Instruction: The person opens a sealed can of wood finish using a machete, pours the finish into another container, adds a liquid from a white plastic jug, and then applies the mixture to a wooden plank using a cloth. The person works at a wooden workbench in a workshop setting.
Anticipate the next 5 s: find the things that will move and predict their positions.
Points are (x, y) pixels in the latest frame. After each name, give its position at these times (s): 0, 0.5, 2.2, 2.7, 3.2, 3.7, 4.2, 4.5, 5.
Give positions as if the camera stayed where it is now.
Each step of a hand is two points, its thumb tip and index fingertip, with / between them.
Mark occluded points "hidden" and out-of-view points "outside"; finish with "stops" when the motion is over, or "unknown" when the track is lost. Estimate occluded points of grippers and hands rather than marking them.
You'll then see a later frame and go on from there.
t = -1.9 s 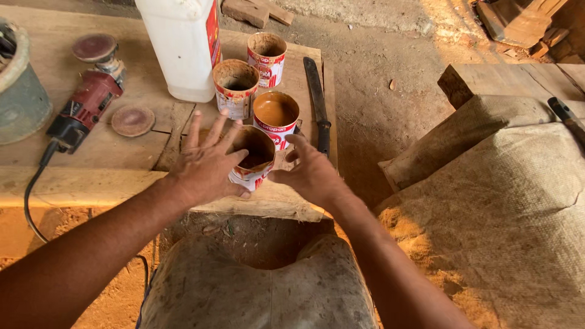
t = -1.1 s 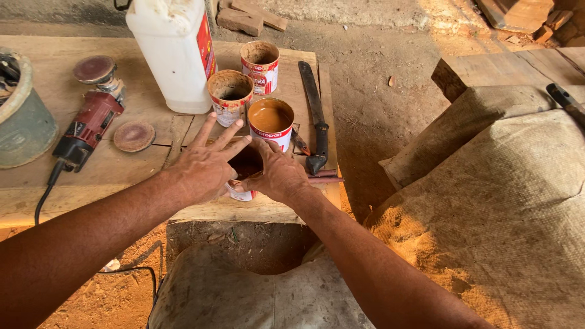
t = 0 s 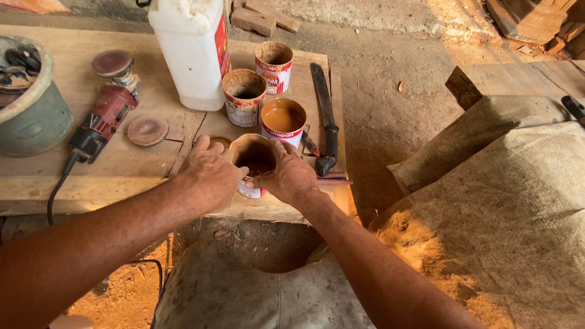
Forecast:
white plastic jug: (192, 50) (192, 50) (344, 17) (384, 210) (356, 182) (349, 184) (357, 182) (362, 181) (374, 180)
red jug cap: hidden hidden hidden (324, 112) (286, 91) (281, 99) (285, 105) (275, 97) (178, 125)
left hand: (223, 188)/(236, 176) (216, 221)/(214, 186) outside (329, 118)/(330, 103) (296, 105)/(283, 95) (298, 112)/(292, 95) (288, 113)/(272, 114) (283, 100)/(270, 106) (191, 123)/(189, 130)
right hand: (248, 188)/(278, 136) (251, 169)/(284, 114) outside (376, 121)/(371, 107) (335, 98)/(330, 87) (322, 104)/(321, 97) (319, 105)/(320, 100) (317, 107)/(318, 106) (304, 126)/(311, 128)

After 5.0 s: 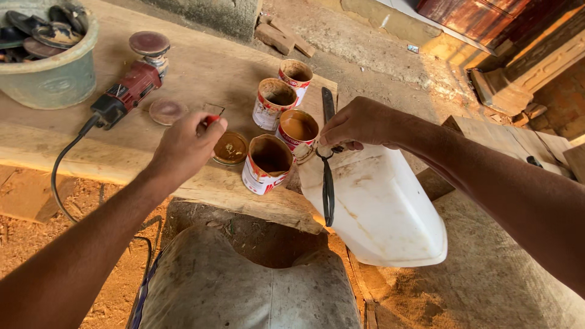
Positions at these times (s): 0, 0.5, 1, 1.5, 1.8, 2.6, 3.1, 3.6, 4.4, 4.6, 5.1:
white plastic jug: (375, 199) (371, 194) (376, 187) (378, 185) (378, 183) (379, 178) (383, 176) (383, 176) (384, 178) stops
red jug cap: (212, 120) (203, 135) (204, 134) (228, 137) (240, 141) (245, 148) stops
left hand: (226, 121)/(218, 126) (215, 135)/(206, 139) (217, 135)/(208, 138) (237, 141)/(228, 143) (249, 145)/(239, 144) (255, 151)/(244, 149) stops
right hand: (324, 144)/(328, 147) (316, 140)/(320, 144) (315, 138)/(322, 143) (312, 137)/(322, 143) (307, 138)/(321, 142) (307, 140)/(318, 143) stops

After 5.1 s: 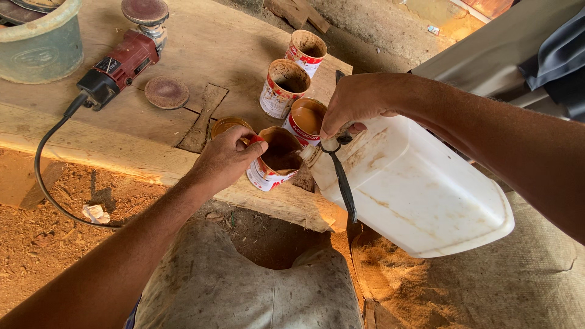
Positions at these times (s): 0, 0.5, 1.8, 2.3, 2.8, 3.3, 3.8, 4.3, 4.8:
white plastic jug: (411, 186) (411, 184) (413, 185) (408, 188) (385, 214) (401, 244) (413, 269) (413, 273) (412, 275)
red jug cap: (256, 140) (256, 140) (256, 141) (256, 137) (310, 120) (356, 147) (376, 165) (368, 174) (375, 175)
left hand: (265, 146)/(254, 140) (266, 147)/(255, 141) (266, 148)/(255, 142) (264, 143)/(256, 138) (313, 128)/(308, 119) (363, 159)/(363, 146) (391, 172)/(352, 168) (376, 193)/(360, 174) (375, 188)/(362, 180)
right hand: (326, 139)/(333, 141) (327, 138)/(334, 140) (326, 136)/(335, 137) (332, 136)/(348, 139) (370, 140)/(374, 136) (406, 179)/(398, 163) (425, 211)/(416, 188) (428, 226)/(415, 199) (427, 227)/(417, 197)

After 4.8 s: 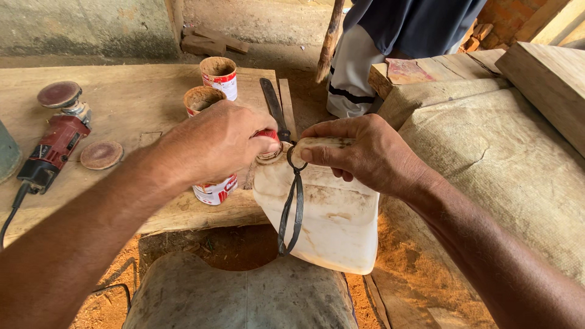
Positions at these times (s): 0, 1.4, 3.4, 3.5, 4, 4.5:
white plastic jug: (320, 206) (307, 210) (106, 46) (105, 59) (105, 84) (108, 79)
red jug cap: (267, 137) (260, 154) hidden hidden hidden hidden
left hand: (266, 147)/(264, 147) (263, 169)/(244, 161) (190, 278)/(173, 257) stops
right hand: (303, 157)/(307, 141) (301, 175)/(302, 149) (201, 1)/outside (196, 12)/(208, 6) (221, 49)/(232, 42) (239, 151)/(228, 104)

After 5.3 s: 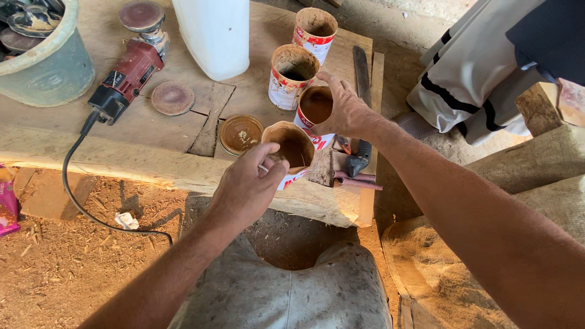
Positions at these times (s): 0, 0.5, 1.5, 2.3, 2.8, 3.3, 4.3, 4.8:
full Impra can of brown finish: (316, 114) (371, 97) (291, 295) (231, 248) (244, 253) (268, 259) (293, 265) (408, 292)
flat reddish scraper: (572, 101) (572, 101) (572, 101) (572, 101) (572, 101) (569, 96) outside outside
left hand: (287, 164)/(276, 148) (305, 172)/(298, 168) (270, 291)/(274, 274) (202, 252)/(208, 246) (215, 255)/(220, 248) (235, 270)/(229, 261) (278, 264)/(255, 234) (415, 301)/(363, 230)
right hand: (312, 136)/(320, 72) (360, 117)/(395, 33) outside/(421, 257) outside outside (549, 90)/(567, 88) outside unknown

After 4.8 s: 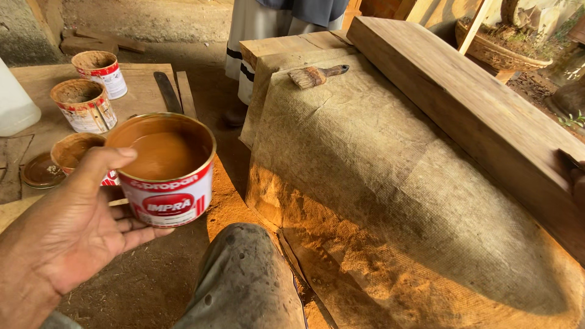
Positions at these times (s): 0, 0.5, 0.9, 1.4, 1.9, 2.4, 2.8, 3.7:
full Impra can of brown finish: (165, 169) (286, 175) (361, 219) (414, 259) hidden hidden outside outside
flat reddish scraper: (567, 167) (574, 178) (538, 192) outside hidden hidden hidden outside
left hand: (130, 152)/(134, 155) (249, 156)/(261, 176) (316, 185)/(311, 212) (372, 168)/(320, 255) unknown

